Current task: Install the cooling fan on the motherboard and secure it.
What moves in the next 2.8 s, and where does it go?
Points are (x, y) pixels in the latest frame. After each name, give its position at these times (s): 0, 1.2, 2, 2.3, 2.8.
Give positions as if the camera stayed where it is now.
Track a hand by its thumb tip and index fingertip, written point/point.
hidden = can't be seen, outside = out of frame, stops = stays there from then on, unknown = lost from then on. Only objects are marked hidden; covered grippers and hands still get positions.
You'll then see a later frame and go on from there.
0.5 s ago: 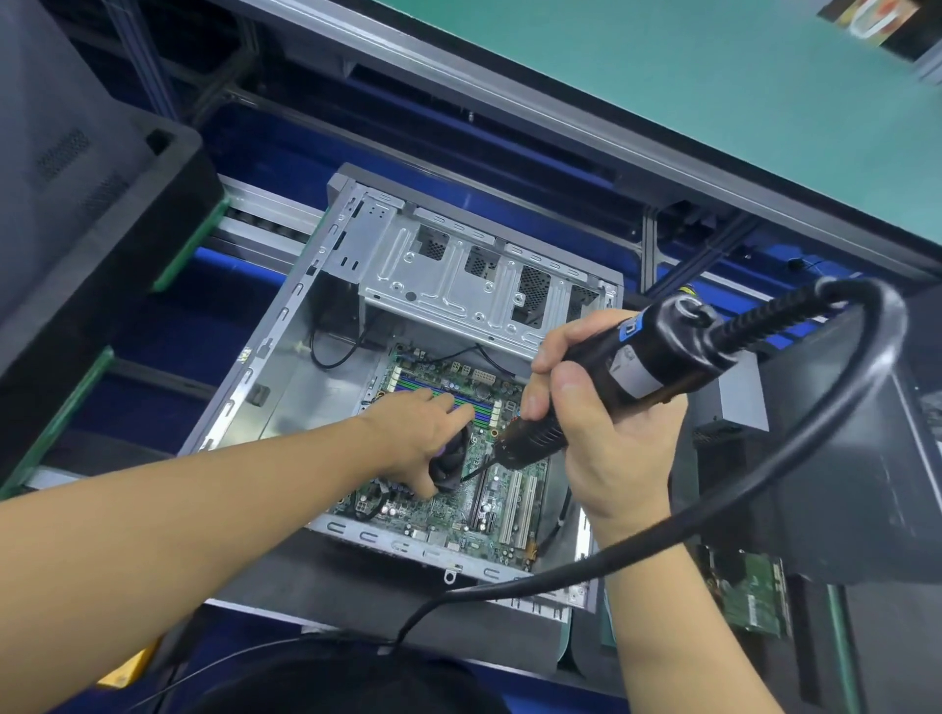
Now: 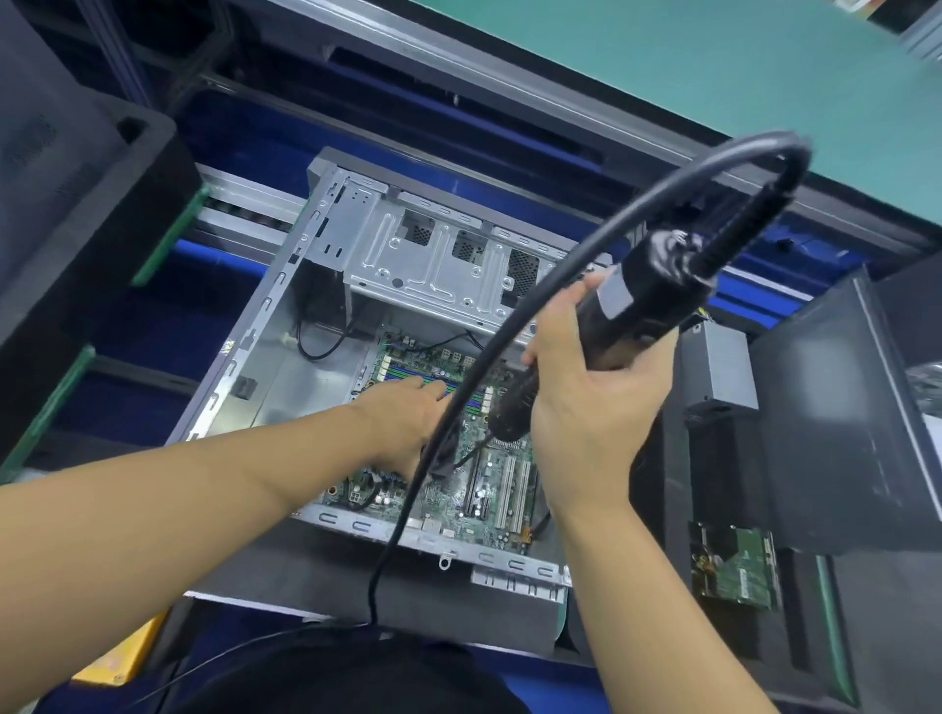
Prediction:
black corded electric screwdriver: (606, 327) (566, 337) (564, 351) (546, 360) (570, 364)
left hand: (428, 484)/(453, 410) (460, 494)/(446, 421) (456, 494)/(450, 424) (460, 494)/(430, 452) (455, 494)/(445, 425)
right hand: (553, 292)/(579, 300) (512, 309)/(532, 309) (507, 341)/(504, 335) (483, 354)/(490, 346) (512, 356)/(510, 350)

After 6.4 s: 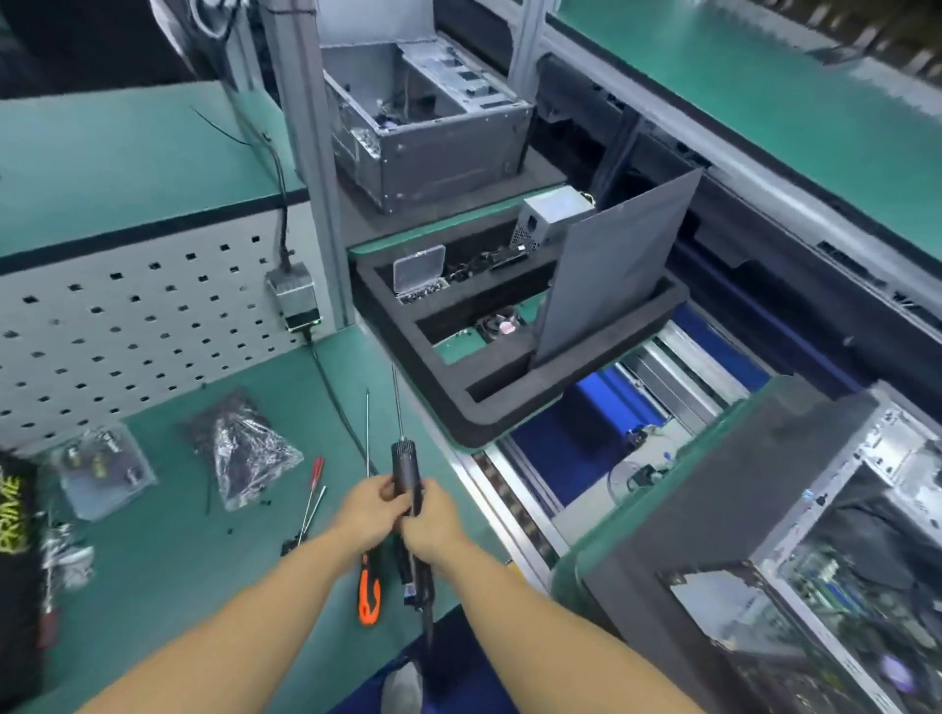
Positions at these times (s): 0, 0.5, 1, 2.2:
right hand: (404, 514)/(407, 495) (402, 512)/(413, 497) (516, 537)/(522, 507) outside/(588, 689)

